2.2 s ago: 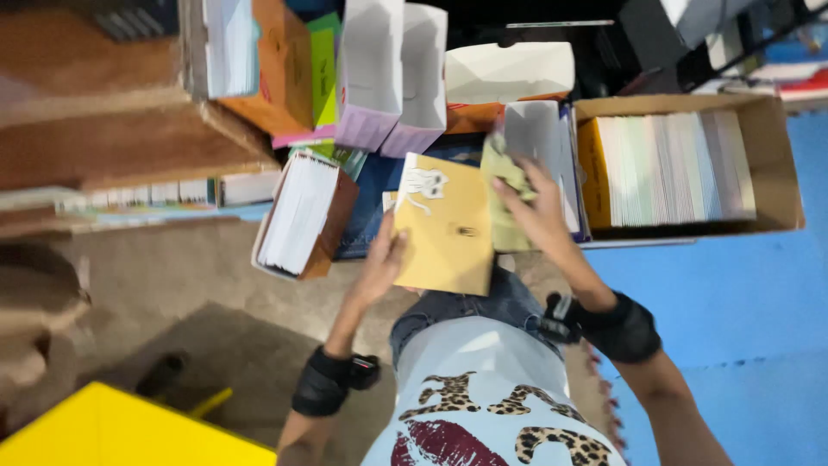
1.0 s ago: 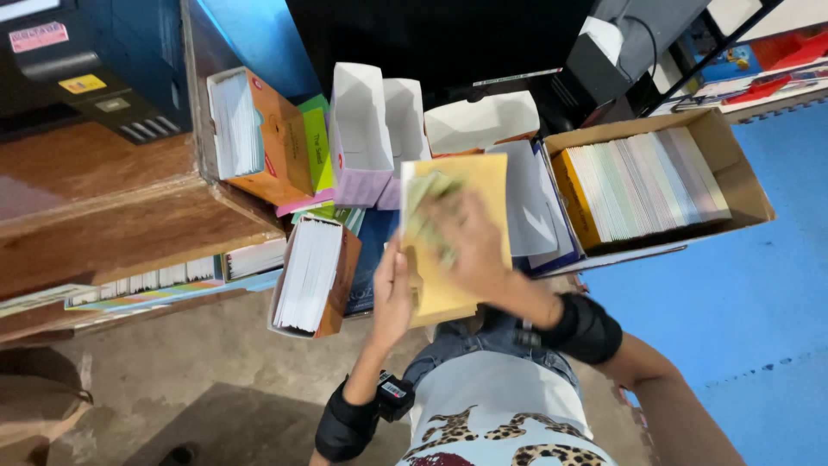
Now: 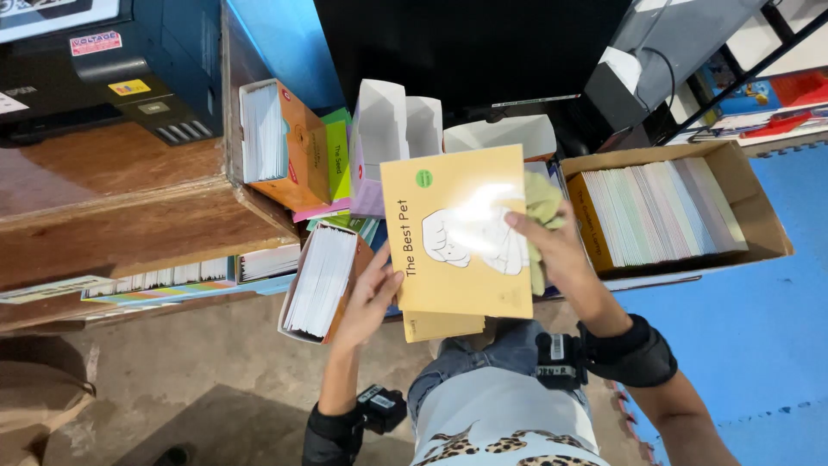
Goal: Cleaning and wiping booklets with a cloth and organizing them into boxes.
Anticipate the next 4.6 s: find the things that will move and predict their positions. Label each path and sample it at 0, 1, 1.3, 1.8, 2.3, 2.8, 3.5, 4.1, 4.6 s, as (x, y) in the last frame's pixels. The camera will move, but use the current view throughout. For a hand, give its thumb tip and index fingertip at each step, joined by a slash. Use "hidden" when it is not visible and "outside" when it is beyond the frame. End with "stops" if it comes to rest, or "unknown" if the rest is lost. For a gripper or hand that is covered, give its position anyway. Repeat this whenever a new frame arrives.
green cloth: (543, 214) (517, 227) (545, 223) (571, 230) (656, 209) (749, 186) (627, 229) (620, 244) (617, 245)
yellow Best Pet booklet: (457, 233) (515, 255) (511, 228) (554, 198) (639, 203) (685, 166) (564, 169) (525, 215) (523, 218)
left hand: (402, 275)/(396, 237) (468, 297)/(469, 257) (465, 267)/(464, 228) (511, 241)/(507, 202) (575, 190)/(587, 163) (643, 114)/(678, 61) (562, 191)/(542, 164) (521, 207)/(517, 209) (527, 208)/(512, 216)
right hand: (506, 218)/(509, 193) (504, 250)/(519, 211) (531, 253)/(537, 219) (571, 257)/(569, 233) (688, 229)/(659, 186) (711, 189)/(710, 159) (634, 247)/(621, 216) (629, 264)/(614, 230) (625, 267)/(610, 233)

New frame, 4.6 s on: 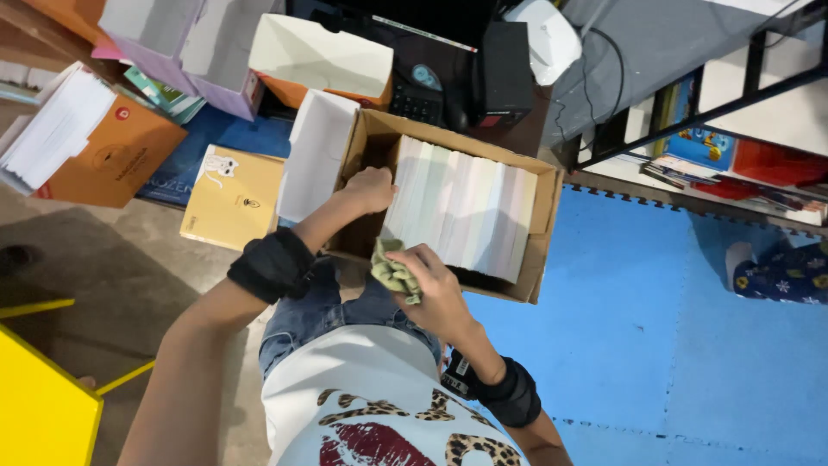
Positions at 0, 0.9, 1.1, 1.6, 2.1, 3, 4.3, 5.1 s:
green cloth: (395, 269) (394, 258) (340, 251) (294, 251) (215, 235) (152, 214) (258, 217) (146, 207)
yellow Best Pet booklet: (234, 198) (234, 198) (234, 204) (78, 193) outside outside outside outside
left hand: (397, 186)/(384, 187) (263, 226)/(234, 200) (266, 229)/(244, 209) (233, 225)/(238, 191) (172, 233)/(184, 183) (166, 246)/(183, 195) (113, 273)/(74, 230) (193, 240)/(200, 194)
right hand: (395, 294)/(387, 254) (391, 265)/(395, 236) (339, 271)/(337, 235) (297, 262)/(293, 229) (211, 268)/(184, 232) (156, 233)/(135, 203) (220, 213)/(245, 177) (150, 218)/(126, 181)

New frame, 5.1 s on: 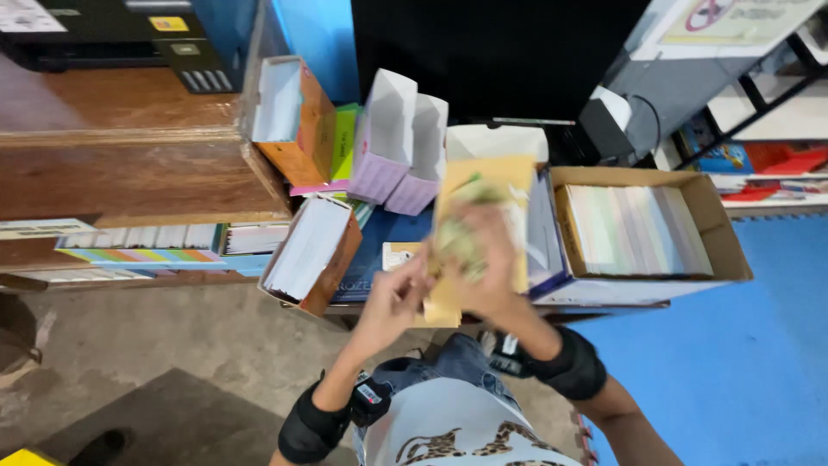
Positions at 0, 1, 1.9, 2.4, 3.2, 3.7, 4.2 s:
green cloth: (462, 236) (506, 227) (679, 245) (652, 224) (600, 259) stops
yellow Best Pet booklet: (481, 236) (463, 275) (591, 204) (609, 159) (520, 216) (507, 238) (505, 236)
left hand: (430, 287)/(429, 245) (415, 302)/(423, 264) (534, 197)/(568, 170) (626, 142)/(591, 155) (526, 218)/(515, 227) (509, 240)/(503, 244) (515, 235)/(500, 236)
right hand: (452, 250)/(458, 213) (494, 232)/(510, 201) (652, 242)/(665, 225) (642, 241)/(657, 222) (592, 276)/(585, 244) (590, 267)/(587, 240) (593, 266)/(592, 237)

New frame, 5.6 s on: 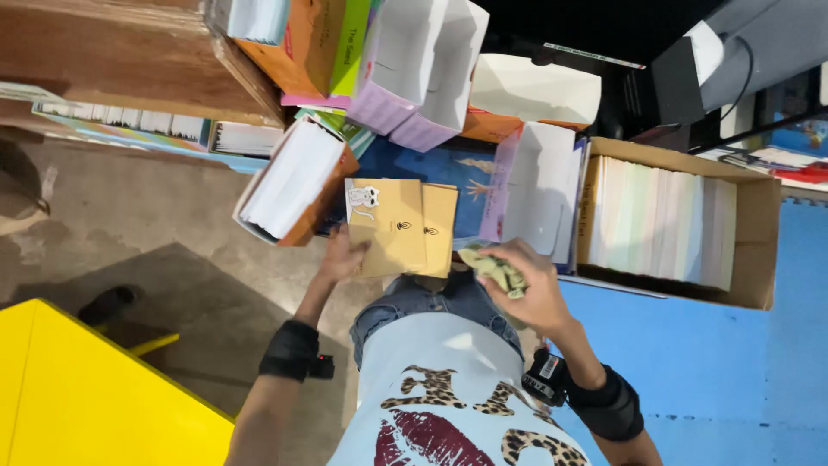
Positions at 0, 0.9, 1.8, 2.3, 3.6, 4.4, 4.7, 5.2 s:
green cloth: (494, 269) (500, 192) (453, 230) (508, 231) (536, 238) (639, 263) (797, 211) (743, 252)
yellow Best Pet booklet: (386, 228) (437, 245) (430, 219) (435, 229) (527, 251) (774, 238) (756, 264) (772, 193)
left hand: (368, 248)/(355, 222) (387, 230)/(405, 211) (362, 208)/(397, 185) (433, 288)/(453, 205) (436, 272)/(452, 234) (589, 249)/(656, 206) (585, 233)/(635, 202) (662, 125)/(645, 92)
right hand: (482, 282)/(482, 252) (474, 202)/(497, 173) (431, 248)/(446, 215) (474, 223)/(503, 194) (502, 241)/(542, 214) (604, 274)/(632, 255) (729, 213)/(800, 197) (714, 234)/(739, 225)

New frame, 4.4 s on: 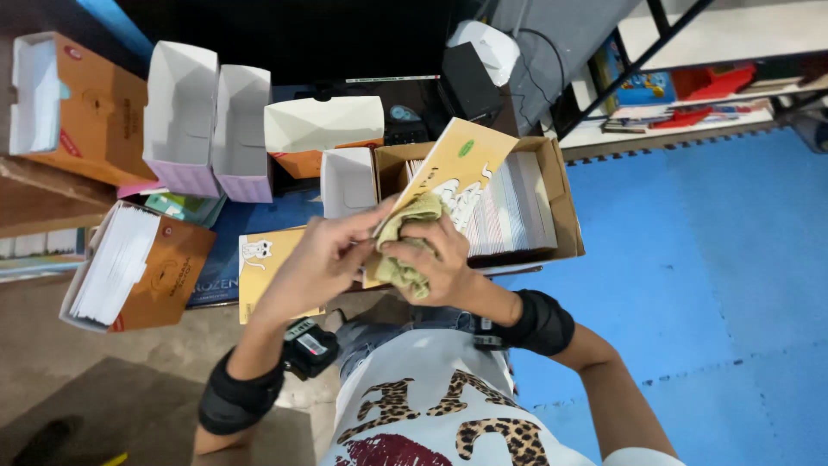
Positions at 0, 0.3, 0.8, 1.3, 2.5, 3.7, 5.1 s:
green cloth: (408, 246) (513, 163) (525, 206) (433, 239) (430, 239) (440, 234) (272, 231)
yellow Best Pet booklet: (446, 194) (408, 222) (460, 160) (394, 178) (403, 213) hidden hidden
yellow Best Pet booklet: (274, 269) (274, 269) (274, 269) (274, 269) (274, 269) (301, 266) (321, 244)
left hand: (366, 247)/(396, 194) (347, 235)/(374, 196) (373, 127)/(355, 105) (408, 165)/(395, 188) (412, 228)/(394, 201) (291, 292)/(254, 286) (287, 281)/(293, 244)
right hand: (389, 264)/(388, 241) (471, 180)/(505, 151) (500, 199)/(511, 185) (418, 244)/(419, 224) (417, 249)/(420, 225) (429, 233)/(433, 211) (259, 260)/(257, 226)

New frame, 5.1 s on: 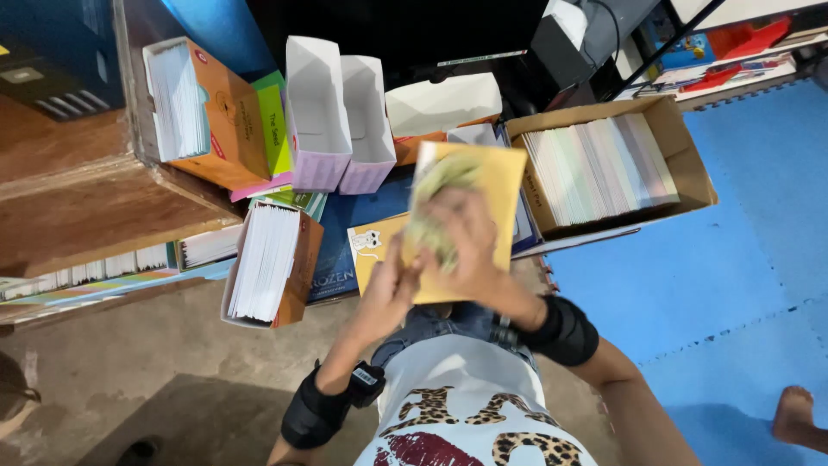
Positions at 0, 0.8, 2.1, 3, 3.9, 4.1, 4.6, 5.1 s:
green cloth: (437, 211) (437, 220) (535, 199) (437, 238) (638, 143) (588, 196) (707, 78) (668, 154)
yellow Best Pet booklet: (466, 223) (415, 214) (446, 220) (424, 210) (602, 186) (644, 145) (669, 111) (647, 71)
left hand: (419, 267)/(415, 231) (376, 250)/(372, 220) (371, 236)/(355, 198) (371, 255)/(367, 225) (529, 223)/(545, 184) (555, 208)/(581, 157) (540, 168)/(595, 123) (568, 75)/(509, 49)
right hand: (420, 243)/(428, 206) (427, 245)/(425, 216) (502, 208)/(510, 160) (425, 271)/(417, 244) (602, 157)/(627, 133) (565, 211)/(584, 188) (659, 104)/(712, 53) (646, 139)/(659, 127)

